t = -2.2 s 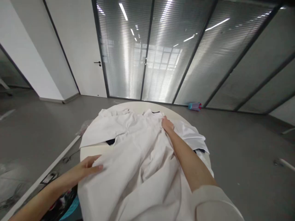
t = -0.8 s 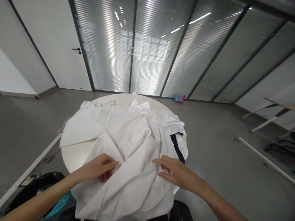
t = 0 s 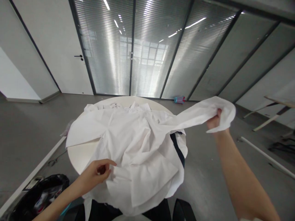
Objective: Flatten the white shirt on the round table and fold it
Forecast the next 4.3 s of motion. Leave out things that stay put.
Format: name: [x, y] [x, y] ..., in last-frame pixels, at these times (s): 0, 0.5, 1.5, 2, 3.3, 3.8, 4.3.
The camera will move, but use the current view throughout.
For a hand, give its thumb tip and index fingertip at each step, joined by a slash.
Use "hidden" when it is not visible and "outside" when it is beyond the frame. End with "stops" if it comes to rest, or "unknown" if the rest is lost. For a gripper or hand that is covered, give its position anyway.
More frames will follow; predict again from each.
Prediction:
white long-sleeved shirt: [133, 153] [134, 152] [131, 153] [137, 149] [137, 150] [144, 168] [140, 158]
left hand: [113, 170]/[116, 168] [106, 178]/[109, 173] [121, 128]/[120, 127] [135, 106]/[133, 105] [126, 197]/[143, 194] [90, 210]/[104, 209] [92, 201]/[91, 195]

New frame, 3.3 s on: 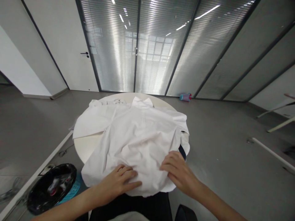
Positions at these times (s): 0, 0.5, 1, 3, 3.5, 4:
white long-sleeved shirt: [138, 144] [143, 160] [141, 152] [140, 142] stops
crumpled white shirt: [108, 102] [108, 102] [108, 102] [114, 100] [87, 54] [111, 92]
left hand: [126, 186]/[142, 184] [92, 193]/[104, 193] [95, 187]/[95, 183] [107, 99]/[102, 99] [72, 44]/[66, 43] [94, 83]/[93, 82]
right hand: [168, 168]/[161, 170] [222, 171]/[222, 167] [198, 184]/[194, 171] [155, 137]/[155, 128] [152, 131]/[153, 123] [148, 122]/[149, 116]

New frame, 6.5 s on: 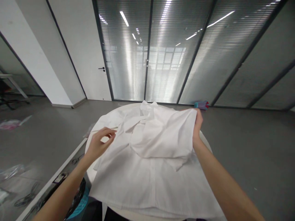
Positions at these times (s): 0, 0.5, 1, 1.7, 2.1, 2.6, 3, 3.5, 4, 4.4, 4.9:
crumpled white shirt: hidden [162, 135] [151, 115] [144, 153] [139, 141] [142, 138] [144, 143] [142, 133] [153, 151] [147, 154] [152, 154]
left hand: [115, 134]/[117, 133] [136, 146]/[141, 135] [125, 110]/[122, 112] [129, 150]/[133, 137] [112, 122]/[111, 126] [124, 126]/[117, 115] [140, 146]/[146, 127] [123, 129]/[120, 130] [135, 168]/[136, 171] [148, 132]/[149, 128] [153, 128]/[153, 122]

